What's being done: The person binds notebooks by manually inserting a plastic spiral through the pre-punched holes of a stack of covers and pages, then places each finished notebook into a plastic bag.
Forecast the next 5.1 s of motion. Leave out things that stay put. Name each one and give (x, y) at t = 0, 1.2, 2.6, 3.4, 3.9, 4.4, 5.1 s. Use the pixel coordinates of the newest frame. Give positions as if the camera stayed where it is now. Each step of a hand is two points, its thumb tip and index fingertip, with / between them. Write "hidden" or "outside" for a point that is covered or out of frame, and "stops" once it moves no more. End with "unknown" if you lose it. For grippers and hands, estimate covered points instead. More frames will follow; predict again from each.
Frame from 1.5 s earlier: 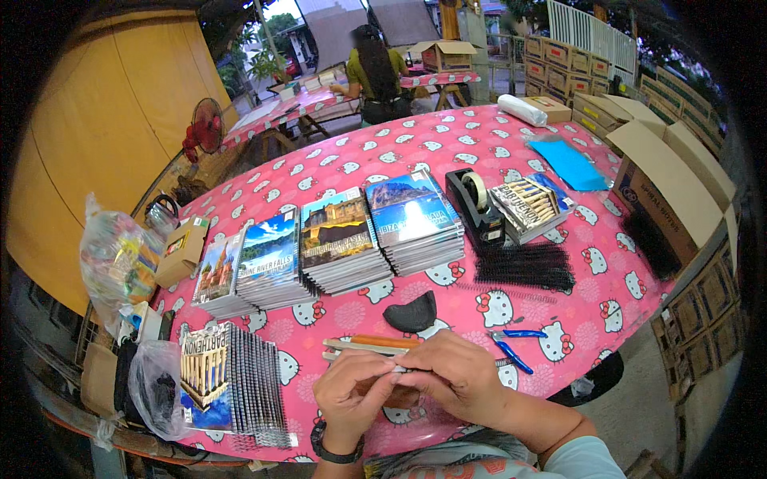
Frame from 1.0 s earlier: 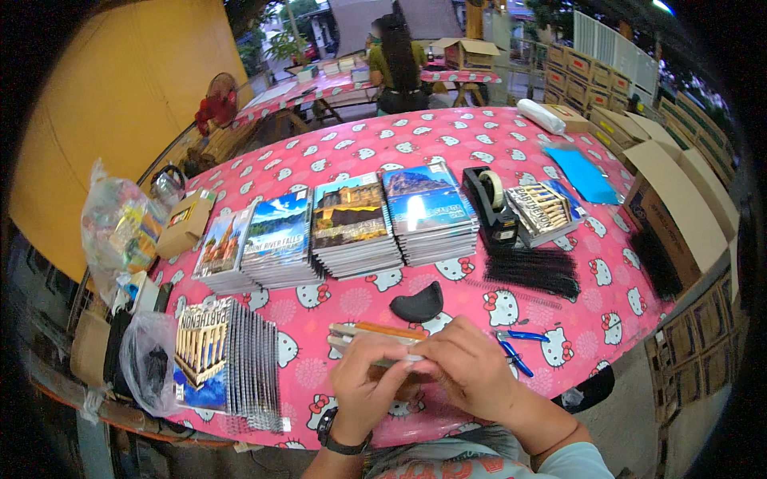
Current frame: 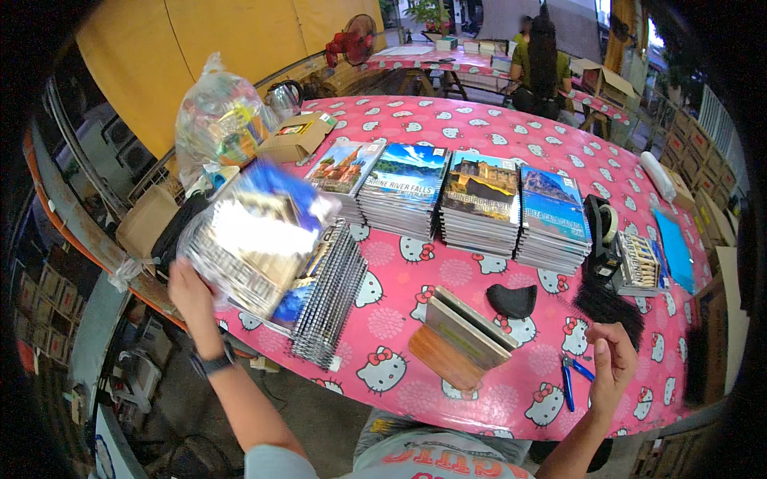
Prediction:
Parthenon notebook: (255, 237) (280, 264) stops
Parthenon notebook: (641, 262) (638, 261) (500, 309) (454, 314) (460, 313) stops
black plastic spiral: hidden hidden hidden (591, 327) (571, 352) (542, 364) (537, 362)
left hand: (181, 256)/(186, 262) (380, 319)/(366, 287) (424, 270)/(422, 246) (405, 262)/(412, 258) (512, 368)/(512, 331) (516, 354)/(523, 325) (504, 353)/(510, 347)
right hand: (595, 341)/(593, 331) (636, 288)/(634, 279) (521, 360)/(524, 348) (582, 337)/(588, 327) (575, 355)/(576, 329) (538, 367)/(540, 348) (536, 364)/(533, 346)

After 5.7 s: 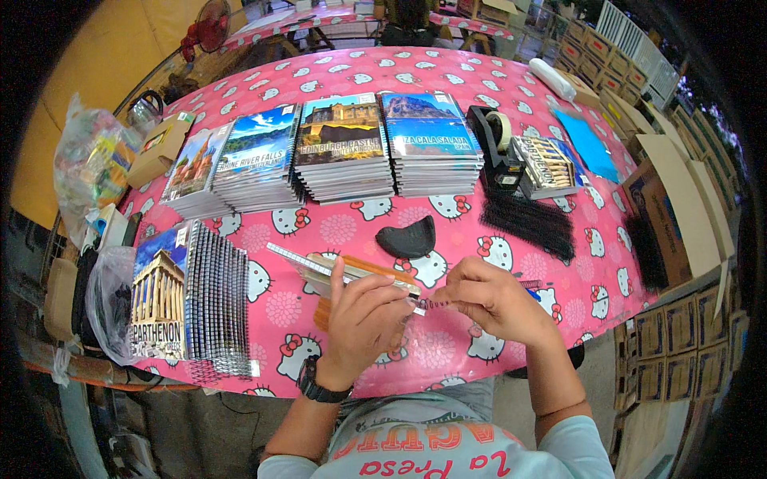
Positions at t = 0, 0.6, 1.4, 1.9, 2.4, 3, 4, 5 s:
Parthenon notebook: (336, 280) (338, 278) (336, 273) (335, 269) (337, 268) (336, 274) (345, 271) (351, 276)
black rubber pad: (406, 239) (406, 239) (406, 239) (407, 242) (435, 261) (451, 284) (453, 239) (438, 285)
black plastic spiral: (461, 299) (458, 306) (459, 309) (468, 314) (468, 314) (468, 314) (468, 314) (470, 331)
left hand: (405, 315)/(409, 307) (397, 315)/(406, 313) (424, 307)/(426, 294) (423, 305)/(426, 291) (423, 304)/(427, 286) (414, 296)/(412, 285) (394, 292)/(392, 273) (402, 307)/(398, 288)
right hand: (457, 307)/(436, 297) (457, 314)/(438, 301) (441, 296)/(429, 265) (401, 260)/(418, 231) (437, 274)/(435, 256) (491, 274)/(437, 273) (448, 258)/(461, 234) (458, 301)/(444, 282)

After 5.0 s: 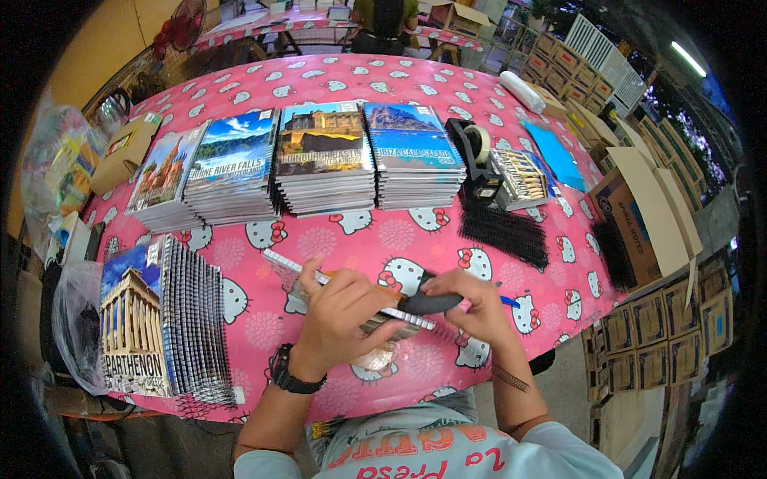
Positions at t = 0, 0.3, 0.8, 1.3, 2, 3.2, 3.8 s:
Parthenon notebook: (342, 295) (333, 299) (351, 299) (346, 299) (356, 300) (421, 324) (432, 347)
black rubber pad: (429, 299) (448, 299) (423, 290) (398, 292) (375, 250) (401, 253) (401, 253)
black plastic spiral: (461, 341) (446, 334) (442, 323) (418, 317) (389, 301) (438, 314) (434, 333)
left hand: (395, 323)/(393, 305) (396, 324)/(390, 292) (339, 286)/(297, 228) (304, 282)/(289, 259) (307, 275)/(295, 249) (381, 301)/(378, 286) (396, 332)/(392, 324)
right hand: (448, 314)/(435, 296) (449, 307)/(441, 290) (438, 298)/(415, 276) (409, 286)/(391, 267) (387, 271)/(364, 252) (405, 320)/(410, 289) (414, 345)/(420, 318)

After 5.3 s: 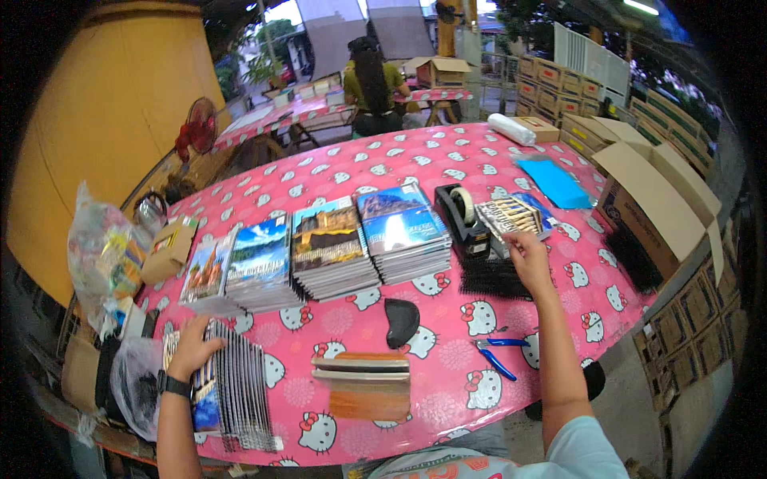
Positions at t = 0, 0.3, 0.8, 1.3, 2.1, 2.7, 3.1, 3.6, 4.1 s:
Parthenon notebook: (514, 217) (517, 220) (397, 333) (375, 375) (356, 367) (362, 368) (361, 365) (358, 365) (352, 368)
black plastic spiral: hidden hidden hidden hidden hidden (509, 298) (519, 279) (460, 353) (459, 356)
left hand: (220, 345)/(209, 316) (248, 379)/(227, 321) (346, 363)/(350, 330) (300, 370)/(282, 335) (297, 361)/(269, 324) (289, 347)/(299, 348) (318, 353)/(280, 325) (433, 369)/(415, 349) (415, 376)/(412, 365)
right hand: (508, 252)/(502, 240) (525, 249)/(516, 237) (421, 397)/(401, 384) (434, 370)/(435, 326) (404, 379)/(404, 345) (492, 306)/(495, 294) (514, 284)/(513, 273) (462, 359)/(446, 341) (443, 367)/(436, 357)

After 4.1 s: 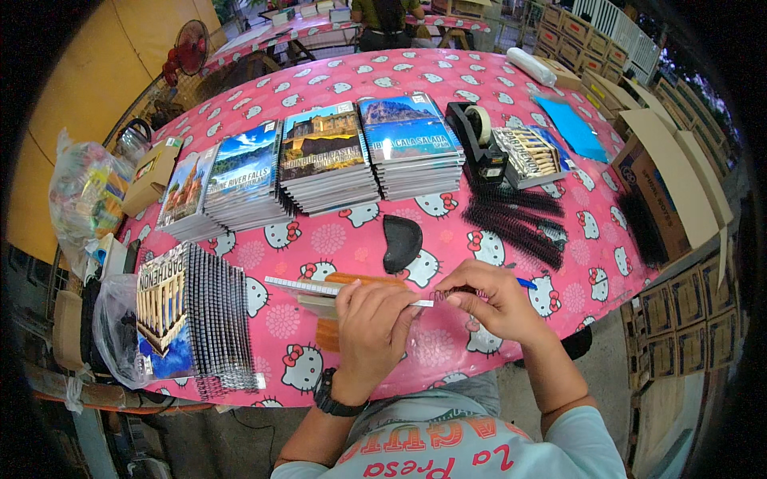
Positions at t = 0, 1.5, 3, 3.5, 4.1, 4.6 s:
Parthenon notebook: (342, 296) (343, 291) (353, 290) (354, 290) (376, 286) (378, 284)
black rubber pad: (401, 242) (407, 251) (459, 312) (431, 284) (384, 260) (377, 243)
black plastic spiral: (470, 291) (450, 306) (462, 321) (454, 307) (423, 291) (420, 284)
left hand: (416, 309)/(414, 296) (429, 315)/(423, 298) (404, 315)/(390, 292) (358, 288)/(275, 240) (321, 274)/(304, 247) (323, 274)/(305, 246)
right hand: (449, 301)/(442, 288) (406, 272)/(399, 242) (471, 315)/(449, 295) (453, 285)/(419, 276) (413, 270)/(394, 265) (382, 254)/(384, 242)

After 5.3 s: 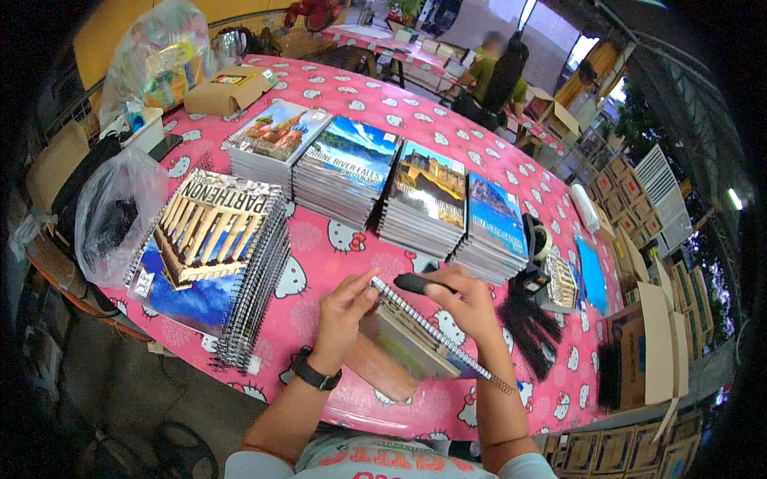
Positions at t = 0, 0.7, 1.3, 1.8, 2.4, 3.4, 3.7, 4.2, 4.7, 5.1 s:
Parthenon notebook: (422, 335) (444, 355) (452, 355) (191, 248) (221, 239) stops
Parthenon notebook: (563, 281) (563, 281) (563, 281) (563, 281) (562, 285) (458, 317) (418, 334) (377, 331) (381, 334) (421, 345)
black rubber pad: (419, 284) (448, 298) stops
black plastic spiral: (443, 339) (471, 358) (465, 336) (240, 260) (260, 256) stops
black plastic spiral: hidden hidden hidden hidden hidden hidden hidden hidden (526, 338) (549, 329)
left hand: (376, 293)/(376, 269) (455, 351)/(460, 338) (449, 336)/(446, 321) (126, 287)/(113, 272) (119, 269)/(95, 249) (395, 343)/(396, 299) (369, 316)/(377, 291) (322, 273)/(322, 243) (333, 274)/(335, 261) (440, 372)/(435, 313)
right hand: (424, 295)/(424, 283) (461, 367)/(479, 343) (493, 369)/(519, 325) (549, 350)/(555, 330) (555, 313)/(554, 299) (494, 361)/(504, 327) (444, 369)/(447, 353) (457, 368)/(462, 336) (518, 341)/(525, 333) (549, 332)/(555, 323)

